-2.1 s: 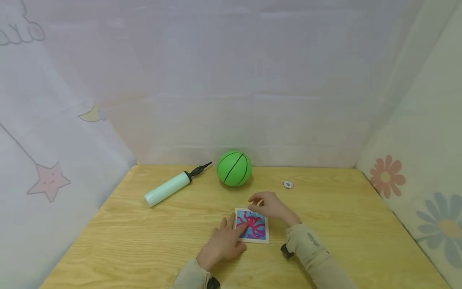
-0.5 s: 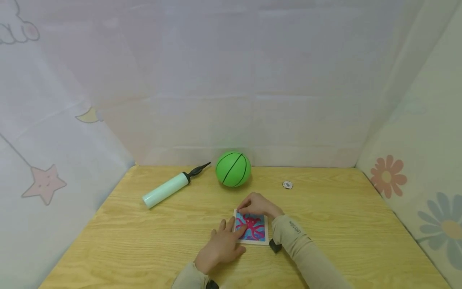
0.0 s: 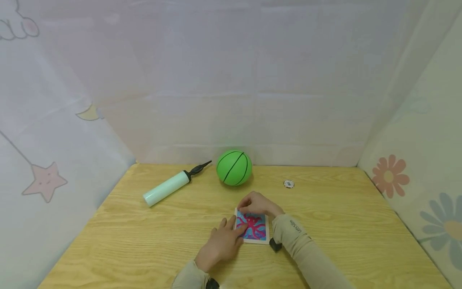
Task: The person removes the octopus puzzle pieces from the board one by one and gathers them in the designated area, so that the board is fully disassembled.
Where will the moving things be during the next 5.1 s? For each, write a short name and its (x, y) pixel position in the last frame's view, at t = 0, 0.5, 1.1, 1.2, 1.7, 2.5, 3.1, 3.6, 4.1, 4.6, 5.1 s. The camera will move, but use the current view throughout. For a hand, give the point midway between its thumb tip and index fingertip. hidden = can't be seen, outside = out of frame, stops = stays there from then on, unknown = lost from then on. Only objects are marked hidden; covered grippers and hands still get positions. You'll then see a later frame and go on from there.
blue and pink puzzle piece: (241, 216) (241, 216) (241, 215) (241, 215) (241, 214) (239, 212) (253, 205) (275, 207) (281, 210) stops
right hand: (233, 210) (233, 210) (233, 209) (233, 209) (236, 212) (232, 210) (247, 201) (268, 204) (273, 206) stops

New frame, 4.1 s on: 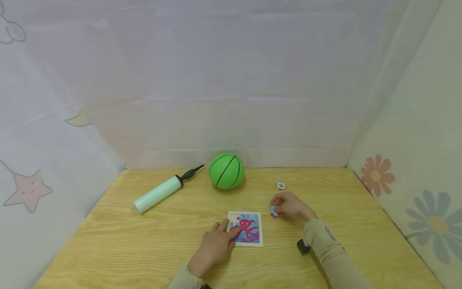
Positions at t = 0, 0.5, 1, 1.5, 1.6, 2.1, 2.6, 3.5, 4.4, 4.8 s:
right hand: (266, 208) (265, 209) (265, 209) (263, 206) (259, 205) (238, 211) (231, 215) stops

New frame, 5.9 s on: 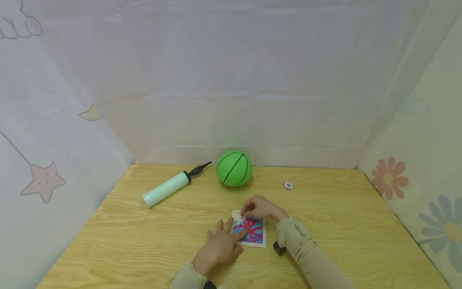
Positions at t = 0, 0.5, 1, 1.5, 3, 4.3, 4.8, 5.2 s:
blue and pink puzzle piece: (247, 218) (247, 217) (247, 216) (247, 215) (270, 209) (302, 212) stops
right hand: (238, 215) (239, 215) (239, 215) (239, 214) (263, 207) (292, 210) stops

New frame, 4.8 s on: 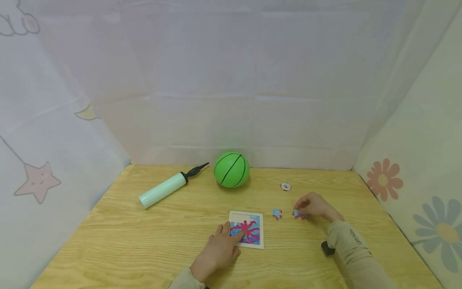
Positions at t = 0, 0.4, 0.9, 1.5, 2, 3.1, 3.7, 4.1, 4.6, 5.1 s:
blue and pink puzzle piece: (256, 220) (256, 220) (256, 220) (256, 220) (256, 220) (255, 220) (254, 218) (254, 218) (264, 215) (286, 213)
right hand: (290, 211) (290, 210) (282, 206) (250, 213) (244, 215) (244, 223) (243, 220) (245, 216) (256, 210) (280, 207)

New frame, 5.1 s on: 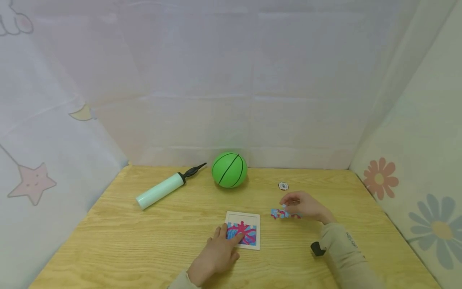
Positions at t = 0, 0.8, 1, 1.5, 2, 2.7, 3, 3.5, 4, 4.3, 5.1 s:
blue and pink puzzle piece: (284, 212) (310, 214) (315, 216) (318, 217) stops
right hand: (278, 206) (302, 208) (307, 210) (310, 213) (310, 214) (283, 208) (249, 216) (226, 217) (225, 220) stops

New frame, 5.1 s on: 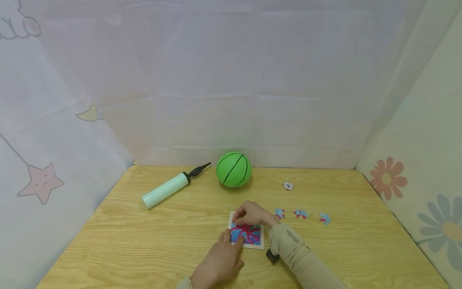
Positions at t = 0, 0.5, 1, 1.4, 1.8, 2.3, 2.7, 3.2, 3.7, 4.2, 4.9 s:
blue and pink puzzle piece: (236, 228) (236, 228) (236, 228) (236, 227) (236, 227) (235, 225) (236, 222) (249, 219) (264, 221) (279, 226) (282, 230)
right hand: (229, 223) (229, 223) (229, 223) (229, 223) (229, 223) (229, 223) (229, 219) (242, 215) (257, 217) (271, 221) (273, 226)

